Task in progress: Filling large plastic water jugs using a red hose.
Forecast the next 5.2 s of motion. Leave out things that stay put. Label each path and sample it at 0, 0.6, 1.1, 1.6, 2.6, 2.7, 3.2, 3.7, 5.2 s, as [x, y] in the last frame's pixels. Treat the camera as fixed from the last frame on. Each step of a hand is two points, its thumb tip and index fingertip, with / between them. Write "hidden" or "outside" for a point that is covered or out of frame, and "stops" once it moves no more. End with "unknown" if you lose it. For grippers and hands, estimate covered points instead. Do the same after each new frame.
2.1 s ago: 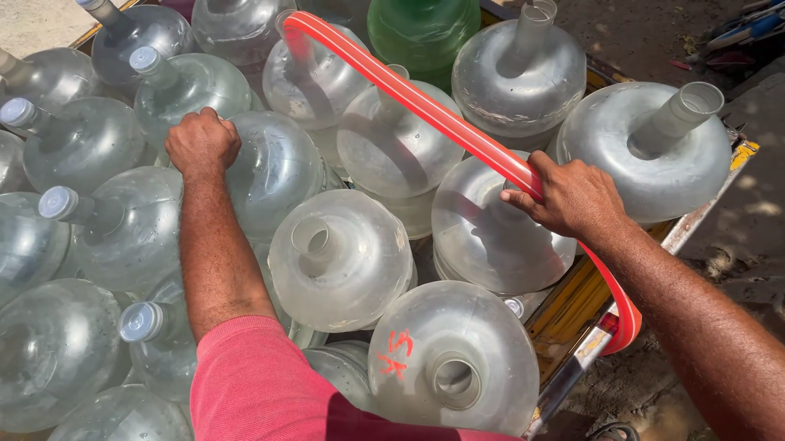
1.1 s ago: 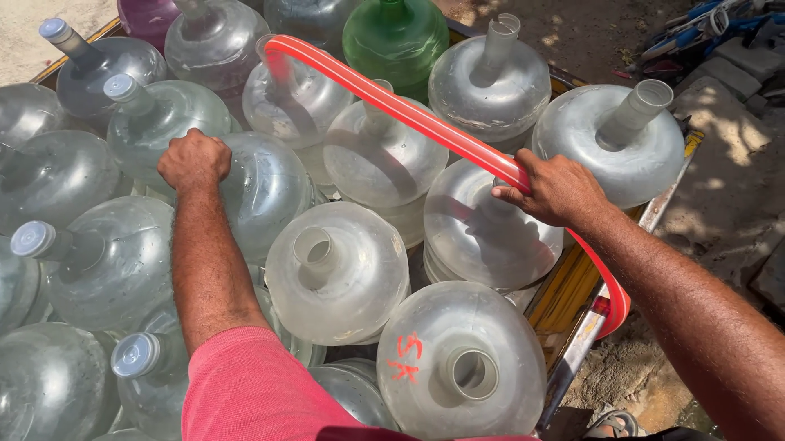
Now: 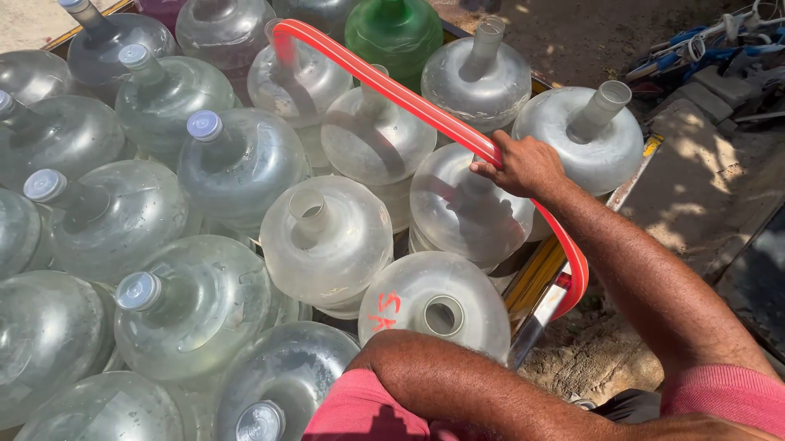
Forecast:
red hose with white stripes: [443, 121] [437, 123] [441, 110] [438, 113] [422, 112] [427, 110] [437, 126] stops
right hand: [470, 169]/[497, 147] [463, 171]/[489, 147] [470, 163]/[497, 144] [467, 160]/[494, 141] [457, 160]/[483, 139] [458, 161]/[485, 143] [458, 166]/[484, 146] [455, 163]/[477, 141] [449, 163]/[471, 140]

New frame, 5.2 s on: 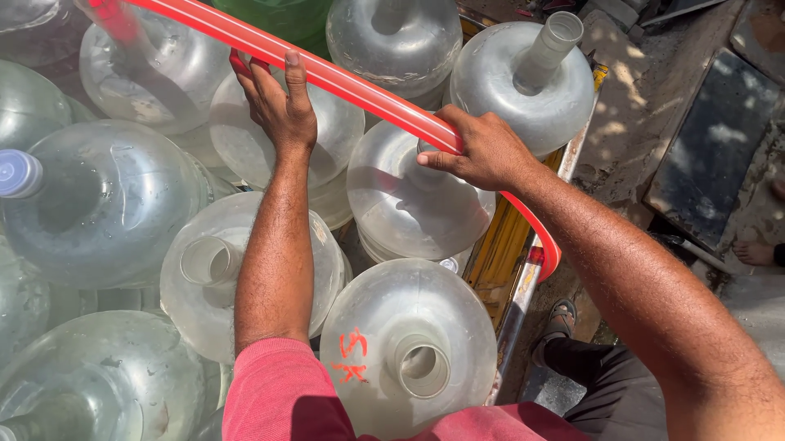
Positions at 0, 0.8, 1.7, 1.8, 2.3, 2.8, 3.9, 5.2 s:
left hand: [293, 60]/[248, 42] [295, 61]/[251, 44] [291, 60]/[250, 41] [292, 60]/[248, 42] [292, 61]/[255, 42] [293, 62]/[250, 43] [295, 61]/[246, 44] [323, 64]/[292, 61]
right hand: [418, 164]/[436, 123] [418, 164]/[430, 126] [418, 163]/[429, 120] [418, 163]/[429, 120] [419, 163]/[428, 118] [418, 164]/[429, 120] [420, 165]/[431, 125] [438, 159]/[458, 134]

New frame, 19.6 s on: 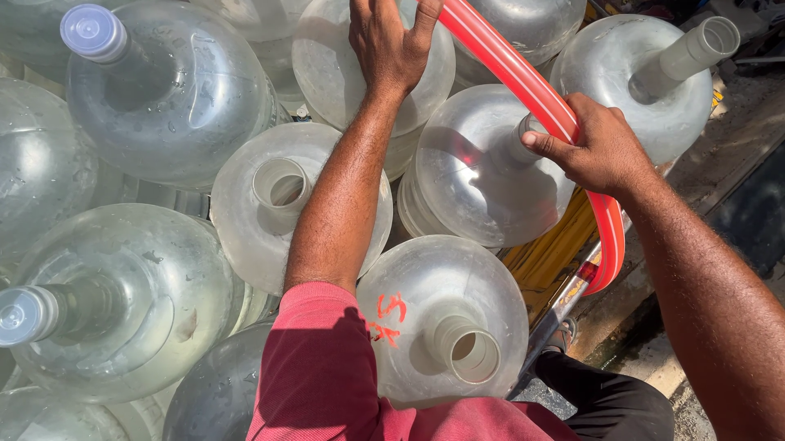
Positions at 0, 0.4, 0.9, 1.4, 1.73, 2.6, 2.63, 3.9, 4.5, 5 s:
right hand: [523, 139]/[558, 133] [525, 138]/[560, 134] [524, 138]/[547, 112] [525, 138]/[551, 115] [524, 137]/[551, 114] [525, 137]/[550, 115] stops

